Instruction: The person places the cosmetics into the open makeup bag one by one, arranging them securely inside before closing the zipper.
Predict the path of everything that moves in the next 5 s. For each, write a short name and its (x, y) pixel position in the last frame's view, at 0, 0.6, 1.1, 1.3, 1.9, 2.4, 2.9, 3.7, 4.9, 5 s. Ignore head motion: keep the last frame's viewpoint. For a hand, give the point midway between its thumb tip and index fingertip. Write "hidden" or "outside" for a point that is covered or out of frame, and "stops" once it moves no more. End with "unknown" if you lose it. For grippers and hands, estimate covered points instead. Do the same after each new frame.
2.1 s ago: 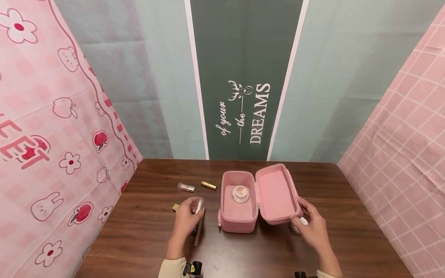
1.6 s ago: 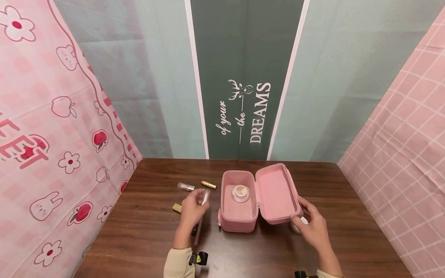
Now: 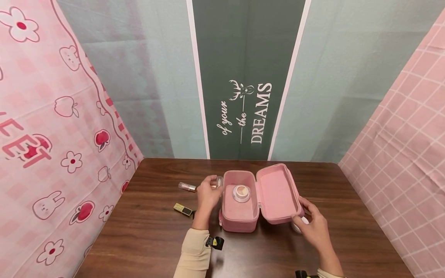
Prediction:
clear lip gloss tube: (219, 182) (223, 179) (226, 177) (227, 177) (229, 190) (227, 198) stops
left hand: (223, 183) (227, 180) (230, 177) (232, 176) (232, 174) (230, 174) (231, 192) (220, 198) (207, 217) (205, 218)

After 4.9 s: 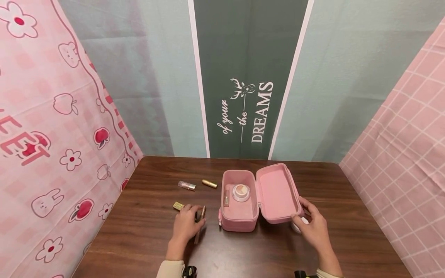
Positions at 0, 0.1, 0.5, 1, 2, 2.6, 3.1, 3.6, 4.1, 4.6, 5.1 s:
black cosmetic tube: (196, 216) (196, 216) (194, 216) (194, 217) (192, 213) (194, 210) (198, 205) (204, 199) (208, 193) (213, 188) (218, 186)
left hand: (206, 216) (205, 217) (198, 217) (197, 218) (194, 213) (193, 209) (196, 203) (202, 198) (206, 192) (212, 186) (216, 183)

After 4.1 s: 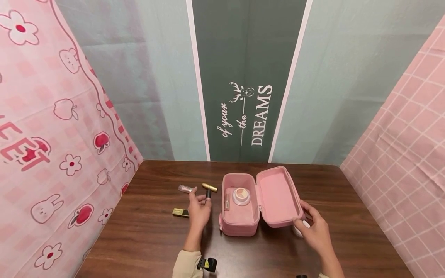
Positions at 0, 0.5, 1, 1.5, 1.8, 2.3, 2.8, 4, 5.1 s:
black cosmetic tube: (208, 196) (213, 191) (218, 190) (221, 186) (224, 184) (225, 181) (225, 181) (235, 206) (235, 206)
left hand: (206, 195) (212, 190) (216, 186) (221, 181) (224, 179) (225, 178) (225, 178) (231, 188) (216, 207)

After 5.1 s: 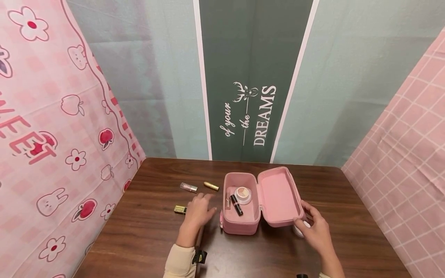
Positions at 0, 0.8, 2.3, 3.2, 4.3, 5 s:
slim rose-gold makeup pencil: hidden hidden (203, 224) (201, 217) (213, 201) (221, 192)
left hand: (218, 205) (213, 217) (207, 225) (205, 217) (217, 201) (225, 194)

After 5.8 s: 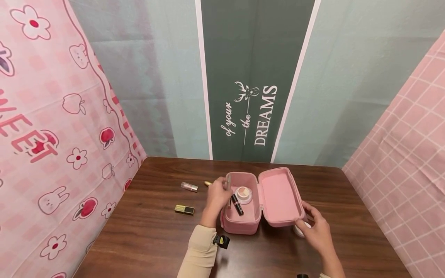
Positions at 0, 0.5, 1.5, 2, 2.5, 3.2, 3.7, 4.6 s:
slim rose-gold makeup pencil: (229, 186) (231, 186) (240, 204) stops
left hand: (233, 187) (235, 185) (235, 190) (235, 199) (223, 206) (208, 211) (194, 209) (187, 203)

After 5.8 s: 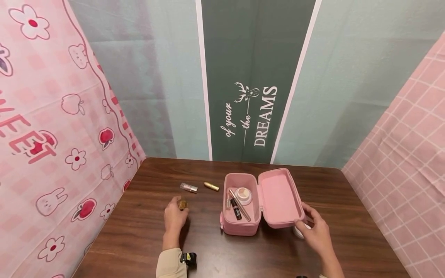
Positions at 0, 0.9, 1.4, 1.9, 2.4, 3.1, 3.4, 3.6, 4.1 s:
gold and black rectangular lipstick: (182, 205) (199, 204) (207, 197) (214, 193) (218, 190) (225, 187) (227, 184) (228, 182) (230, 180)
left hand: (187, 205) (203, 205) (211, 197) (217, 193) (220, 187) (229, 184) (231, 182) (232, 181) (234, 178)

